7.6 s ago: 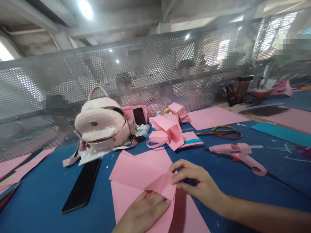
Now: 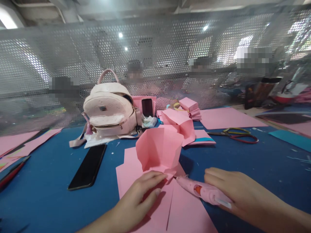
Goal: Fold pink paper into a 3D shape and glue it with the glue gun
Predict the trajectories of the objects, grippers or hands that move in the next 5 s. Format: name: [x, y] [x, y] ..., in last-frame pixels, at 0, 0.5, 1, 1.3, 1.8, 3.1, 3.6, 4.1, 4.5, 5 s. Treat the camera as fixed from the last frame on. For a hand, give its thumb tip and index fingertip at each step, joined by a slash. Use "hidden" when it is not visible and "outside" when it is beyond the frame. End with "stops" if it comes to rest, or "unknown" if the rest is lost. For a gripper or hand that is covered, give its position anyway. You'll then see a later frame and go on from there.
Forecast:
pink glue gun: [205, 192] [205, 189] [207, 193] [207, 188] [206, 184] [246, 144] [250, 153] stops
left hand: [163, 188]/[174, 179] [163, 188]/[174, 179] [163, 188]/[174, 179] [163, 187]/[174, 178] [162, 189]/[173, 178] [163, 189]/[172, 178] [163, 198]/[174, 184] [169, 207]/[183, 193] [169, 207]/[179, 197] [171, 196]/[173, 189]
right hand: [203, 189]/[213, 194] [202, 190]/[216, 196] [203, 194]/[218, 199] [203, 189]/[222, 195] [203, 185]/[220, 191] [235, 153]/[255, 164] [243, 157]/[246, 163] [240, 188]/[242, 199] [197, 204]/[208, 214] [198, 205]/[203, 212]

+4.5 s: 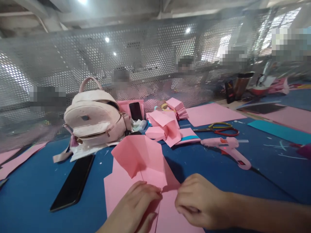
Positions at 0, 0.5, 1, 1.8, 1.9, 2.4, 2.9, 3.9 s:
left hand: [154, 211]/[163, 200] [156, 200]/[159, 192] [159, 206]/[159, 190] [164, 227]/[165, 184] [164, 227]/[165, 185] [165, 227]/[163, 186] [167, 224]/[164, 185] [165, 224]/[161, 178]
right hand: [181, 204]/[191, 212] [183, 205]/[188, 211] [181, 203]/[185, 211] [182, 203]/[182, 211] stops

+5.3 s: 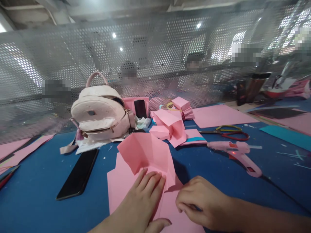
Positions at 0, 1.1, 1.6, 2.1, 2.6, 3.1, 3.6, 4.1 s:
folded pink paper: [147, 164] [148, 164] [147, 165] [147, 164] [148, 164] [149, 164] [153, 163] [159, 167]
left hand: [174, 225]/[168, 183] [170, 227]/[164, 187] [167, 217]/[163, 190] [166, 215]/[164, 192] [163, 212]/[164, 194] [172, 224]/[171, 189] [159, 218]/[162, 178] outside/[176, 189]
right hand: [184, 206]/[185, 216] [183, 203]/[184, 215] [182, 203]/[184, 215] [185, 205]/[185, 215] [182, 203]/[186, 215] [183, 197]/[183, 208] [180, 188]/[181, 196] [177, 196]/[184, 203]

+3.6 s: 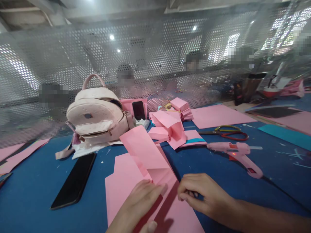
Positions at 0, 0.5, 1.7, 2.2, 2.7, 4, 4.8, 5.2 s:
folded pink paper: [152, 167] [158, 172] [159, 176] [159, 176] [159, 176] [158, 175] [156, 172] [156, 172]
left hand: [159, 227]/[161, 184] outside/[176, 195] outside/[177, 200] [171, 224]/[181, 210] [177, 226]/[185, 218] [172, 222]/[182, 215] stops
right hand: [180, 192]/[182, 201] [177, 202]/[185, 209] [177, 203]/[190, 209] [176, 201]/[187, 208] [176, 198]/[190, 209] [181, 204]/[194, 201] [183, 191]/[183, 193] [183, 192]/[185, 193]

